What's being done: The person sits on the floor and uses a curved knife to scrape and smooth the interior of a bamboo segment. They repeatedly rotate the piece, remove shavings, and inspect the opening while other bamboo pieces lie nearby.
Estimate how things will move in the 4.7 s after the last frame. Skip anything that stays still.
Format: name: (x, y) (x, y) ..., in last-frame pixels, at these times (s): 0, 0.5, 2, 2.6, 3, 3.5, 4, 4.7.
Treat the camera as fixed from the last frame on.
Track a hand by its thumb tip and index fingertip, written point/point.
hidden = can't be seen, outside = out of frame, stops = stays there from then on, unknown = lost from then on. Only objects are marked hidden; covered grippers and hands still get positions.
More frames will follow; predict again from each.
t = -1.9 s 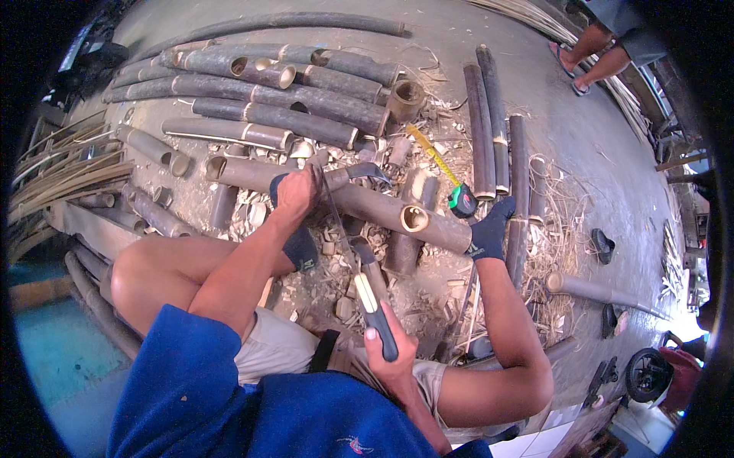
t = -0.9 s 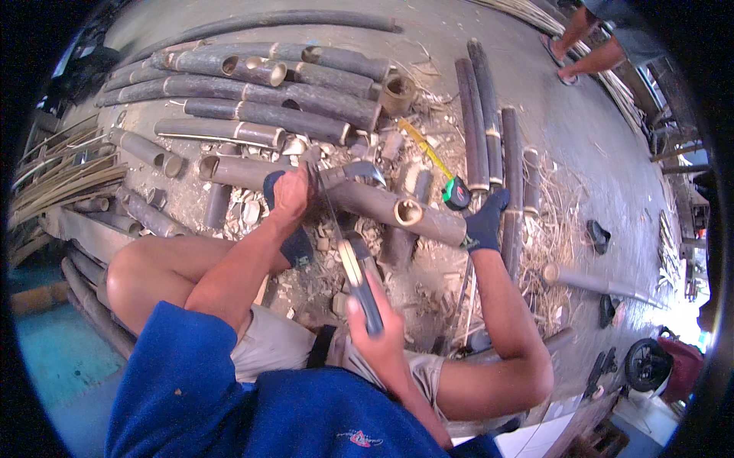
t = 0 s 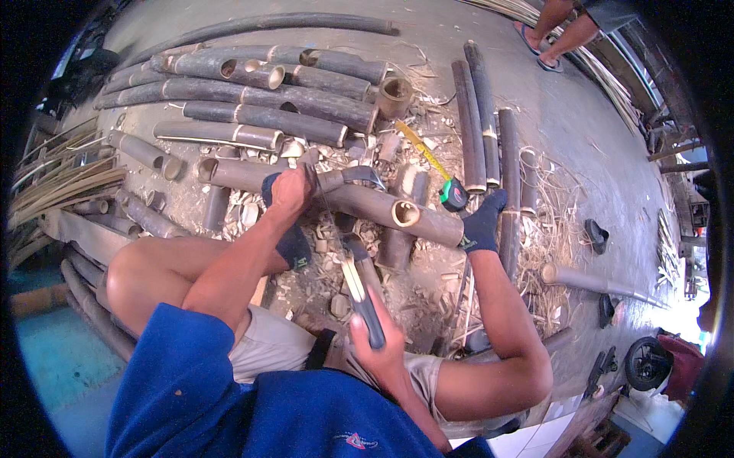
hand saw with black and cream handle: (352, 275) (348, 259) hidden (545, 321) stops
curved knife with wooden handle: (333, 179) (333, 178) (409, 186) (481, 290) (469, 276) (401, 250) (432, 243) (379, 239)
left hand: (305, 177)/(300, 177) (303, 178)/(299, 175) (390, 179)/(409, 213) (466, 264)/(456, 304) (386, 225)/(388, 190) (395, 243)/(389, 205) (416, 235)/(392, 205) (381, 225)/(383, 201)
right hand: (354, 317)/(370, 285) (351, 302)/(364, 270) (525, 373)/(529, 373) (477, 286)/(470, 270) (450, 279)/(451, 273) (383, 248)/(387, 247) (424, 247)/(429, 239) (371, 225)/(370, 231)

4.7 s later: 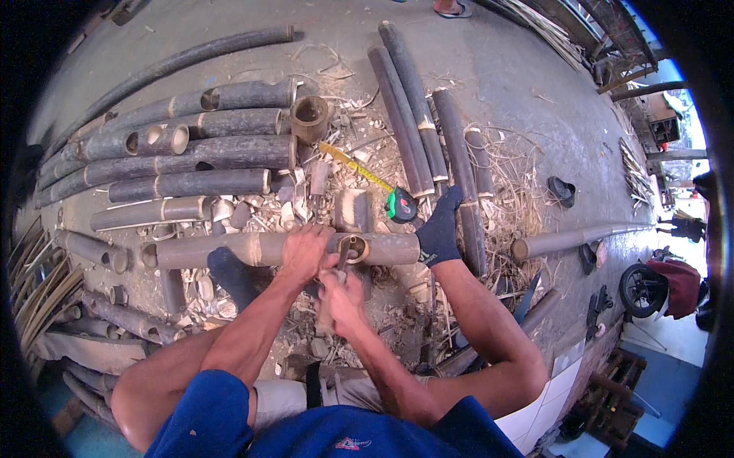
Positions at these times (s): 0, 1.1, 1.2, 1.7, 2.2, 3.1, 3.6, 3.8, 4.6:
curved knife with wooden handle: (336, 281) (408, 194) (382, 175) (342, 209) (405, 236) (376, 213) (306, 249) (351, 196) (398, 231)
left hand: (334, 258)/(329, 232) (419, 181)/(412, 212) (363, 145)/(383, 179) (314, 189)/(348, 200) (418, 212)/(397, 245) (384, 188)/(374, 200) (298, 236)/(309, 228) (328, 195)/(341, 207) (410, 208)/(386, 239)
right hand: (323, 270)/(324, 274) (429, 199)/(426, 184) (376, 152)/(389, 133) (310, 182)/(315, 181) (427, 205)/(427, 203) (385, 168)/(386, 167) (277, 233)/(277, 221) (320, 174)/(321, 170) (418, 197)/(422, 197)

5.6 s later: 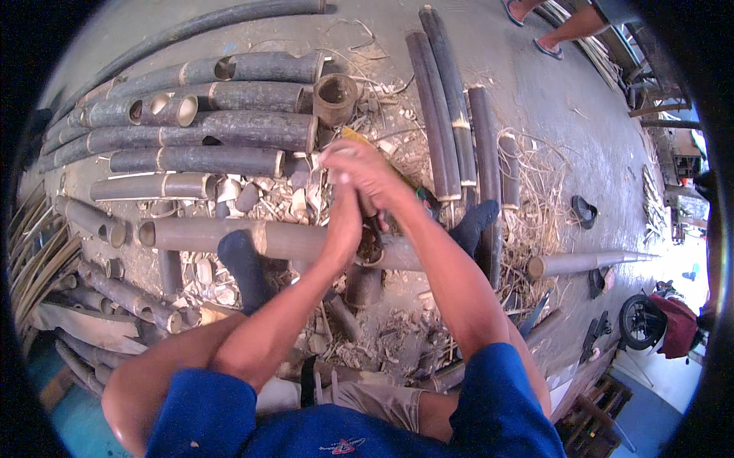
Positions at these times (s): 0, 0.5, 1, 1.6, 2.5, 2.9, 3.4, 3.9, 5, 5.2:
curved knife with wooden handle: (362, 195) (393, 208) (402, 219) (348, 210) (365, 206) (310, 254) (408, 297) (355, 284) (384, 272) (364, 293)
left hand: (342, 173)/(375, 194) (388, 182)/(395, 223) (418, 199)/(396, 220) (327, 209)/(348, 214) (365, 193)/(351, 195) (324, 248)/(341, 237) (402, 211)/(390, 211) (360, 268)/(358, 223) (368, 267)/(356, 223) (365, 270)/(352, 224)
right hand: (324, 164)/(325, 162) (377, 164)/(380, 160) (422, 179)/(420, 178) (307, 185)/(312, 173) (350, 156)/(349, 161) (285, 239)/(284, 218) (388, 309)/(404, 292) (338, 286)/(347, 277) (372, 281)/(379, 275) (351, 287)/(353, 286)

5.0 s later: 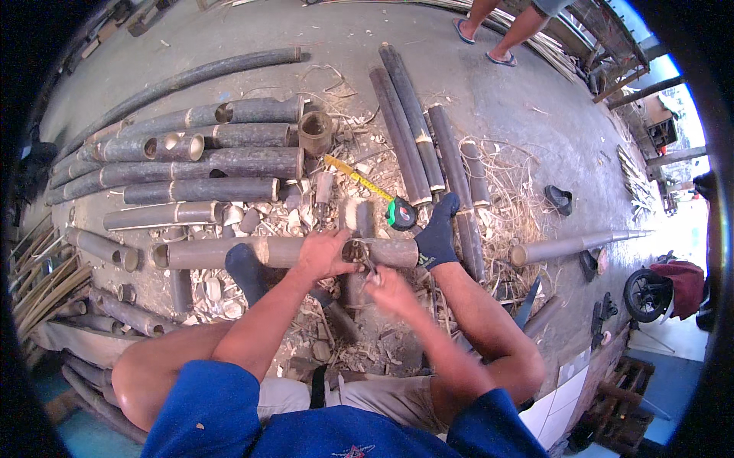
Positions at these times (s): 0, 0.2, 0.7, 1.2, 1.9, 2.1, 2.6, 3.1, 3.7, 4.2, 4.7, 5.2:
curved knife with wooden handle: (374, 275) (357, 294) (385, 277) (376, 273) (338, 286) (360, 289) (349, 289) (344, 288) (336, 281) (333, 277) (346, 294) (383, 278)
left hand: (359, 272)/(345, 235) (357, 276)/(341, 237) (370, 268)/(344, 240) (353, 273)/(337, 235) (336, 267)/(331, 238) (344, 268)/(331, 236) (336, 269)/(335, 236) (336, 271)/(336, 237) (335, 264)/(335, 238) (333, 258)/(331, 241) (345, 269)/(334, 240) (365, 262)/(333, 239)
right hand: (364, 283)/(370, 279) (345, 289)/(347, 289) (374, 286)/(374, 284) (367, 285)/(374, 277) (325, 282)/(329, 286) (342, 291)/(345, 283) (333, 296)/(338, 296) (330, 296)/(334, 295) (322, 273)/(325, 275) (328, 257)/(326, 263) (335, 285)/(337, 285) (374, 290)/(378, 288)

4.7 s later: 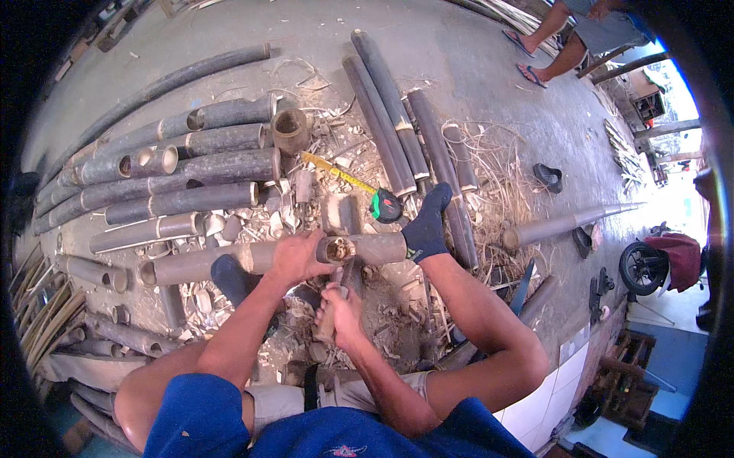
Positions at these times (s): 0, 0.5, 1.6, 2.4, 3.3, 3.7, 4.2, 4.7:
curved knife with wooden handle: (336, 294) (372, 274) (306, 255) (394, 179) (345, 211) (387, 229) (341, 203) (294, 272)
left hand: (333, 268)/(319, 238) (352, 259)/(318, 238) (309, 254)/(303, 239) (388, 158)/(384, 188) (324, 189)/(355, 215) (388, 205)/(380, 247) (326, 188)/(340, 213) (297, 262)/(306, 247)
right hand: (324, 286)/(326, 286) (365, 288)/(369, 284) (315, 230)/(310, 237) (447, 144)/(399, 169) (313, 178)/(317, 180) (392, 191)/(396, 189) (330, 169)/(340, 163) (268, 275)/(262, 251)

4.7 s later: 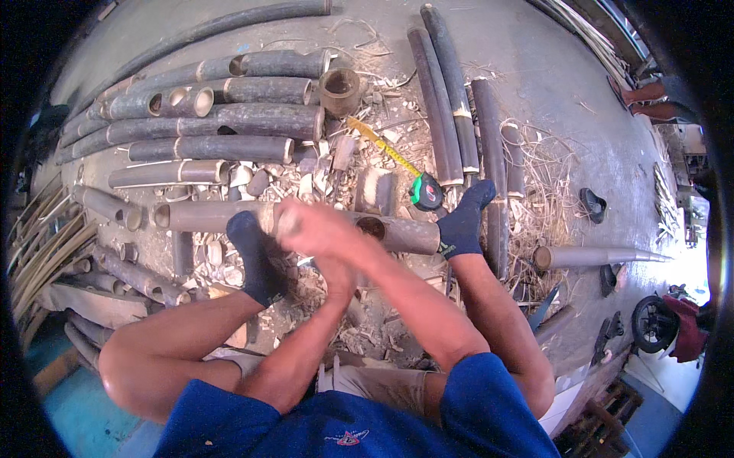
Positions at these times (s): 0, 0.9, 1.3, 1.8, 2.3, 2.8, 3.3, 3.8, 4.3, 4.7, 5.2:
curved knife with wooden handle: (315, 243) (321, 218) (382, 186) (405, 195) (311, 238) (403, 264) (373, 264) (400, 245) (337, 237) (389, 306) (400, 285)
left hand: (321, 232)/(333, 218) (304, 221)/(332, 216) (374, 168)/(393, 200) (413, 182)/(395, 212) (319, 230)/(339, 223) (415, 172)/(412, 182) (374, 251)/(357, 207) (367, 252)/(355, 204) (342, 238)/(340, 202) (350, 249)/(343, 206) (347, 256)/(345, 212)
right hand: (286, 241)/(286, 213) (278, 214)/(278, 200) (368, 152)/(380, 146) (428, 160)/(430, 161) (280, 239)/(280, 219) (391, 279)/(405, 263) (356, 273)/(363, 267) (390, 258)/(397, 252) (344, 214)/(336, 222) (379, 293)/(383, 293) (384, 286)/(404, 283)

